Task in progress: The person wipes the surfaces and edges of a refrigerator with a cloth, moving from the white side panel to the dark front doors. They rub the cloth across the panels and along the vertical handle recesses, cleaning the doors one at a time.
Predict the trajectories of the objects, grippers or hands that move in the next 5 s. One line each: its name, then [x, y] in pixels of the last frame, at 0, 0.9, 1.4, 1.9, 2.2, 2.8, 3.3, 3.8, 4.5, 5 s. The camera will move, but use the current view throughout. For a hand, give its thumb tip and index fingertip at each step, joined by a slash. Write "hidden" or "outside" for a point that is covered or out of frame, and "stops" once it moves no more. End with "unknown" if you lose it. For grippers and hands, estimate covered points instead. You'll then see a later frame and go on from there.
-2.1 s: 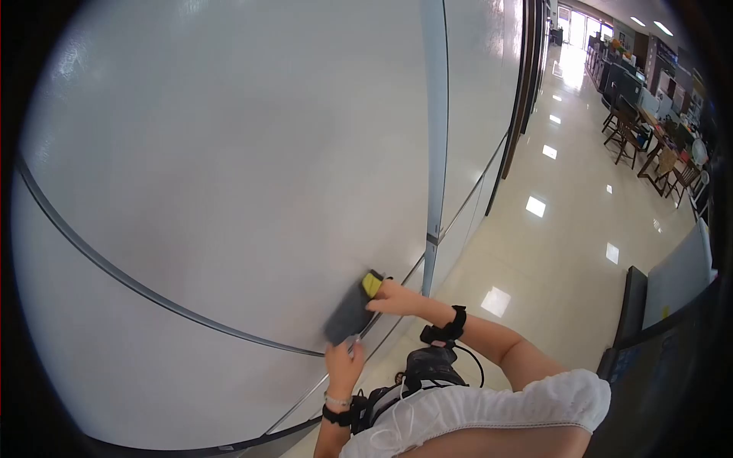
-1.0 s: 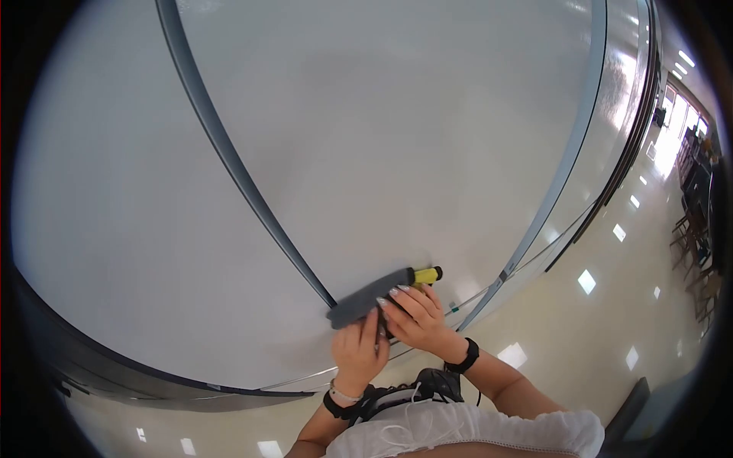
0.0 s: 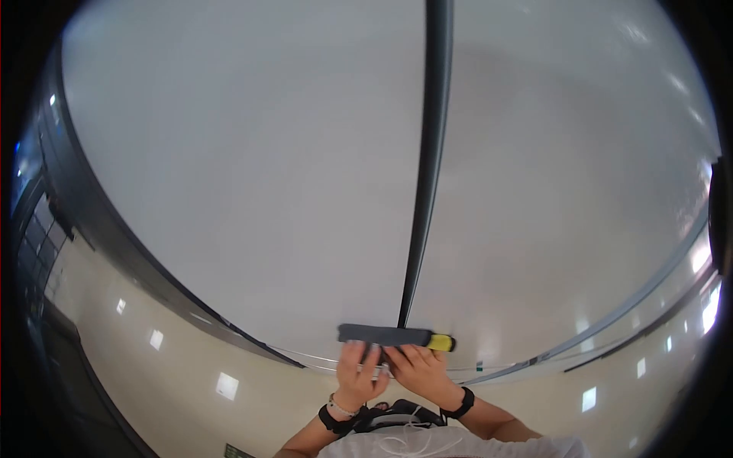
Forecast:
gray and yellow cleaning cloth: [393, 338] [392, 331] [283, 330] [214, 288] [217, 304] [227, 300] [250, 319] [231, 307] [229, 302] [250, 322]
left hand: [377, 364]/[369, 345] [373, 362]/[377, 348] [271, 340]/[269, 334] [215, 307]/[212, 294] [219, 312]/[200, 290] [223, 319]/[212, 299] [248, 328]/[235, 307] [235, 315]/[208, 296] [229, 315]/[217, 298] [246, 333]/[241, 328]
right hand: [400, 359]/[387, 344] [367, 349]/[386, 330] [272, 345]/[272, 343] [206, 307]/[195, 291] [225, 319]/[215, 306] [229, 322]/[216, 306] [253, 337]/[248, 329] [242, 331]/[231, 317] [234, 328]/[221, 312] [255, 341]/[239, 325]

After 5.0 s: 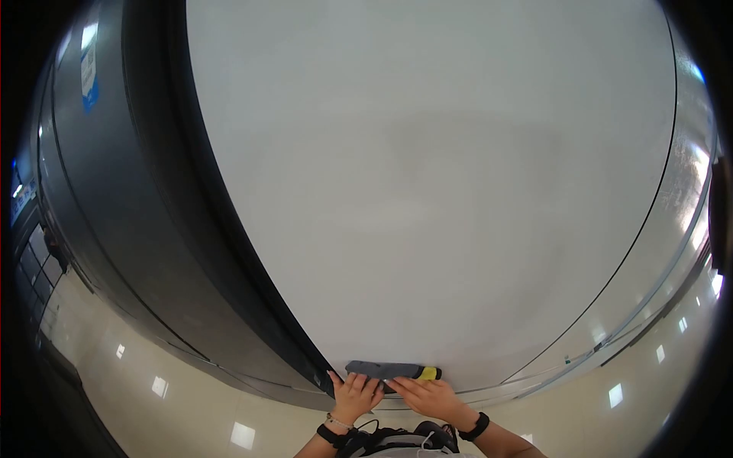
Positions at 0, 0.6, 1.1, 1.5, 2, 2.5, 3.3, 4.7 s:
gray and yellow cleaning cloth: [393, 372] [381, 369] [415, 342] [403, 371] [517, 335] [559, 334] [537, 347] [356, 372]
left hand: [379, 386]/[374, 382] [379, 378]/[367, 360] [408, 376]/[401, 353] [401, 389]/[386, 371] [506, 360]/[506, 338] [543, 356]/[548, 338] [516, 372]/[526, 354] [328, 380]/[332, 365]
right hand: [410, 390]/[393, 379] [396, 389]/[382, 379] [417, 371]/[411, 356] [416, 386]/[404, 376] [518, 352]/[520, 339] [587, 337]/[579, 343] [554, 347]/[546, 355] [370, 378]/[373, 387]

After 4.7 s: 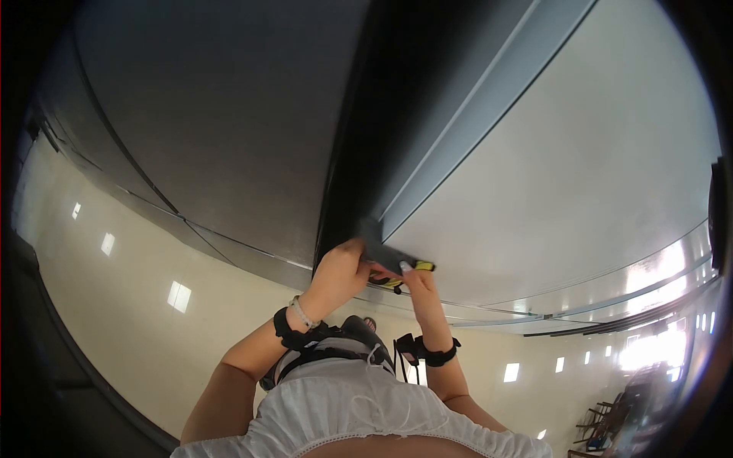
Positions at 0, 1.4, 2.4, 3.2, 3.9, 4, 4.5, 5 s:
gray and yellow cleaning cloth: [392, 259] [383, 289] [572, 284] [550, 288] [498, 300] [509, 296] [472, 283] [377, 263]
left hand: [359, 263]/[365, 245] [363, 302]/[357, 295] [549, 312]/[557, 289] [528, 312]/[533, 293] [485, 315]/[495, 300] [497, 313]/[510, 296] [474, 304]/[490, 288] [356, 296]/[363, 272]
right hand: [405, 269]/[399, 280] [393, 297]/[392, 303] [584, 296]/[580, 300] [564, 297]/[563, 305] [507, 307]/[506, 313] [516, 304]/[515, 313] [488, 298]/[477, 304] [393, 295]/[396, 281]

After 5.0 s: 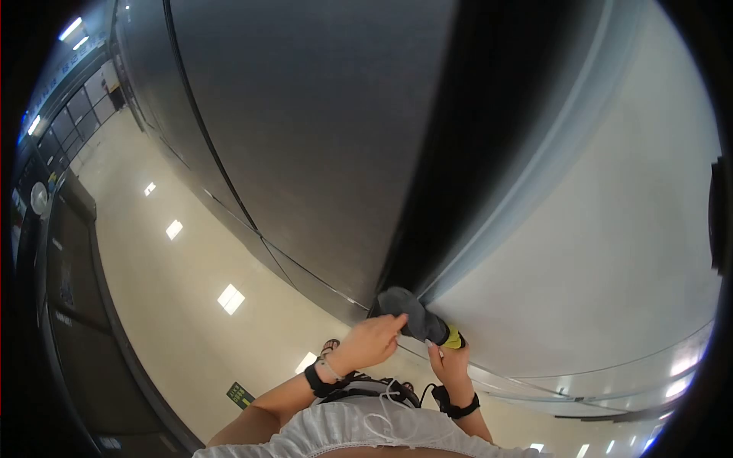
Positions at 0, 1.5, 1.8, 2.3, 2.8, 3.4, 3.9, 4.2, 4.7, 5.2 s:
gray and yellow cleaning cloth: [420, 318] [406, 284] [396, 259] [407, 269] [403, 247] [379, 291] [384, 281] [376, 297] [399, 238] [332, 234]
left hand: [396, 340]/[407, 322] [376, 307]/[395, 298] [378, 294]/[398, 282] [377, 289]/[399, 278] [372, 281]/[391, 263] [351, 297]/[365, 290] [358, 292]/[373, 282] [349, 306]/[363, 297] [352, 269]/[362, 244] [300, 260]/[301, 236]
right hand: [428, 347]/[433, 337] [382, 292]/[393, 283] [398, 275]/[427, 254] [394, 277]/[419, 261] [380, 282]/[406, 255] [365, 318]/[389, 294] [369, 309]/[394, 282] [363, 321]/[383, 298] [363, 251]/[385, 231] [316, 251]/[319, 235]

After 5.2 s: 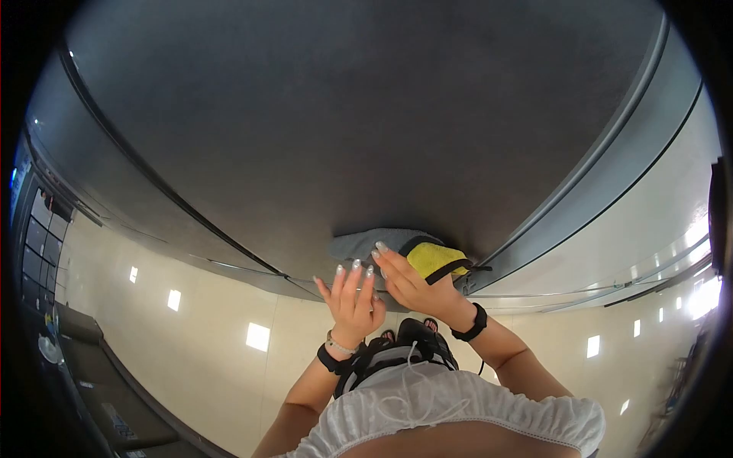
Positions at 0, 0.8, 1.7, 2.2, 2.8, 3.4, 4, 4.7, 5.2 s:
gray and yellow cleaning cloth: [401, 252] [483, 239] [240, 193] [240, 223] [241, 215] [284, 246] [291, 248] [306, 248] [300, 245]
left hand: [374, 293]/[366, 270] [459, 268]/[465, 246] [223, 219]/[221, 198] [228, 238]/[220, 219] [239, 241]/[228, 219] [200, 231]/[181, 195] [205, 228]/[189, 191] [218, 233]/[206, 196] [175, 243]/[170, 218]
right hand: [393, 277]/[387, 260] [481, 266]/[493, 241] [243, 235]/[235, 200] [245, 245]/[231, 228] [241, 243]/[226, 221] [294, 263]/[283, 249] [297, 264]/[286, 248] [307, 266]/[300, 251] [301, 265]/[292, 246]

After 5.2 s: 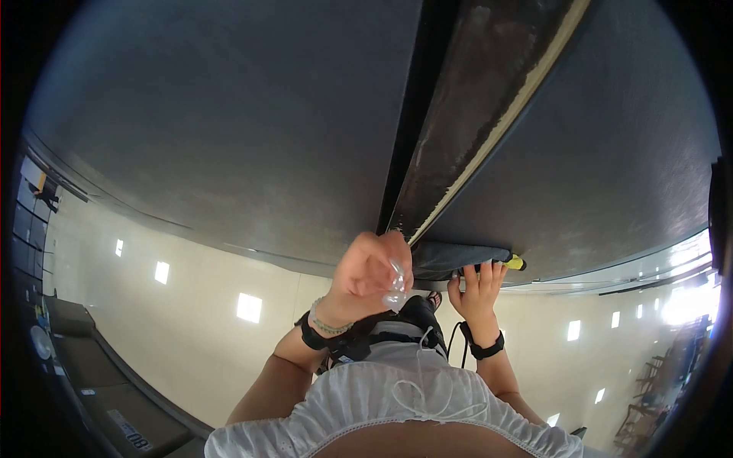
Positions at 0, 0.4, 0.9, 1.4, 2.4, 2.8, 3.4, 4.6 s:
gray and yellow cleaning cloth: [463, 259] [460, 258] [459, 259] [455, 255] [447, 247] [461, 251] [447, 248] [435, 253]
left hand: [404, 299]/[390, 262] [391, 312]/[378, 260] [351, 312]/[375, 227] [424, 313]/[443, 295] [457, 288]/[474, 263] [353, 303]/[413, 220] [419, 306]/[418, 281] [405, 262]/[406, 242]
right hand: [457, 277]/[460, 261] [457, 277]/[459, 260] [457, 277]/[459, 261] [456, 276]/[456, 258] [446, 272]/[446, 253] [443, 270]/[440, 252] [447, 272]/[444, 252] [420, 270]/[424, 253]

